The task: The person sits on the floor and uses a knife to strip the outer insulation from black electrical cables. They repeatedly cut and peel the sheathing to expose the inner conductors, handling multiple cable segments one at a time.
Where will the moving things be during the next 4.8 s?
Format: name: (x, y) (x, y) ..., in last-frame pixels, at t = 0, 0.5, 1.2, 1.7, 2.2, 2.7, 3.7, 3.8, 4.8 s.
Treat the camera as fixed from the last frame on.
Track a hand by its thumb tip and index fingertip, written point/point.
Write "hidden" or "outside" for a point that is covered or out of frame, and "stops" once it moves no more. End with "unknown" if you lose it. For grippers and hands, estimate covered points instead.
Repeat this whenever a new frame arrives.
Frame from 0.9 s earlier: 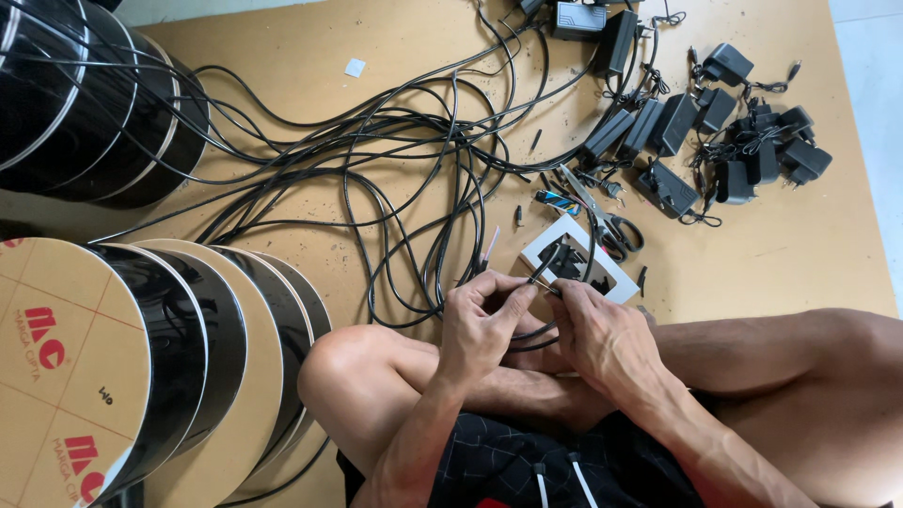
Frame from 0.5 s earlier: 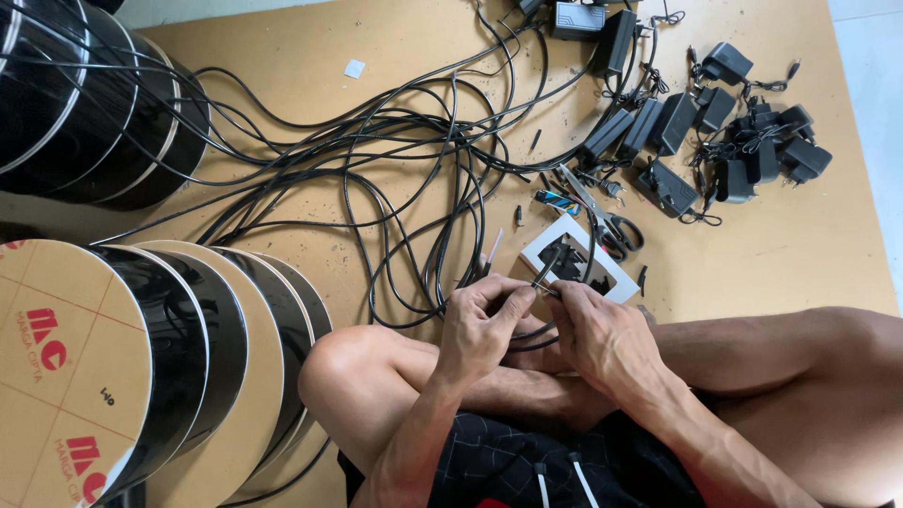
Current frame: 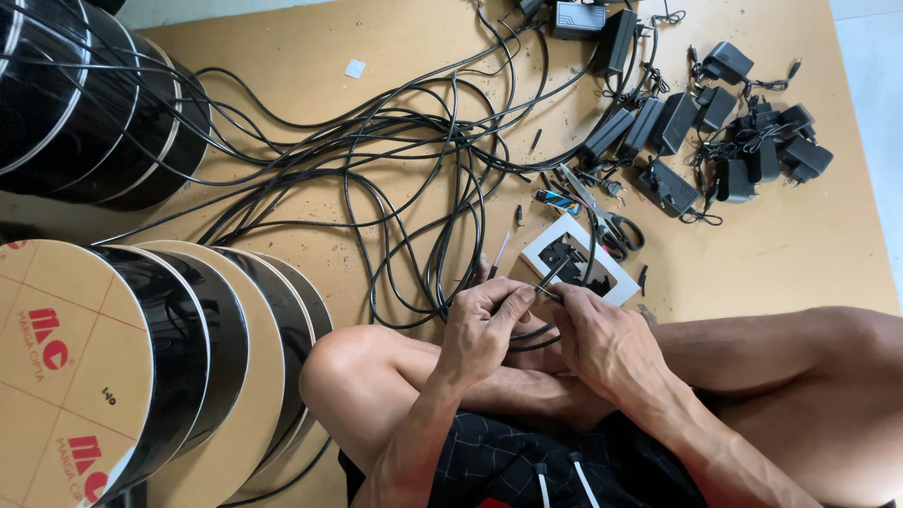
yellow utility knife: (550, 294) (563, 315) (580, 344) (600, 317) (613, 313) (622, 306) hidden hidden (640, 222)
black electrical cable: (538, 288) (537, 288) (544, 301) (552, 308) (552, 305) (559, 295) (536, 304) (494, 313) (560, 316)
left hand: (534, 286)/(538, 312) (530, 279)/(534, 314) (534, 299)/(544, 300) (555, 311)/(560, 307) (556, 309)/(559, 307) (557, 297)/(566, 297) (538, 307)/(553, 309) (513, 306)/(520, 327) (551, 335)/(554, 310)
right hand: (551, 306)/(550, 293) (550, 305)/(551, 269) (560, 302)/(558, 294) (568, 280)/(558, 280) (566, 324)/(562, 302) (585, 288)/(572, 285) (688, 245)/(659, 228) (726, 207)/(718, 205) (605, 238)/(600, 228)

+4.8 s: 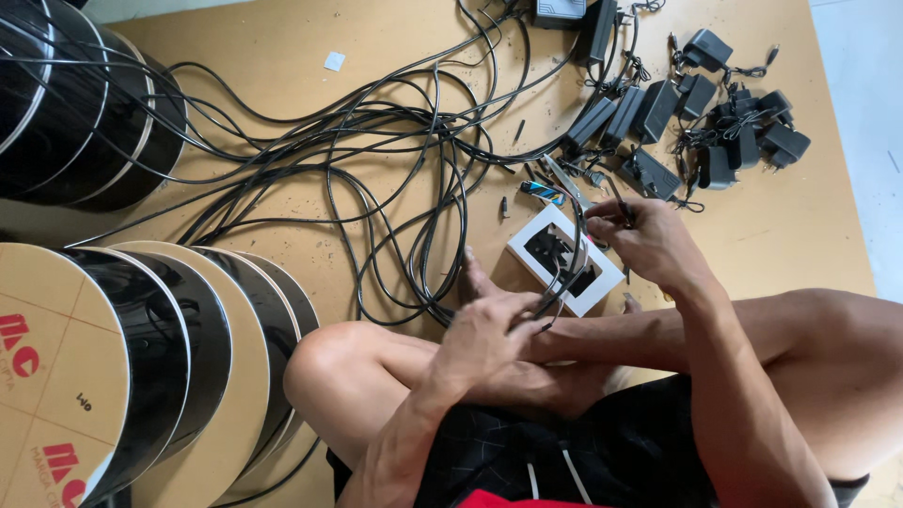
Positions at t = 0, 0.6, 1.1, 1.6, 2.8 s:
yellow utility knife: (621, 209) (589, 227) (582, 242) (575, 263) (588, 243)
black electrical cable: (463, 233) (461, 235) (497, 265) (515, 253) (453, 250)
left hand: (535, 323)/(538, 298) (465, 242)/(462, 238) (486, 282)/(493, 267) (515, 265)/(518, 260) (458, 255)/(466, 249)
right hand: (587, 225)/(582, 216) (556, 241)/(553, 229) (551, 191)/(543, 185) (517, 242)/(522, 230) (524, 195)/(518, 193)

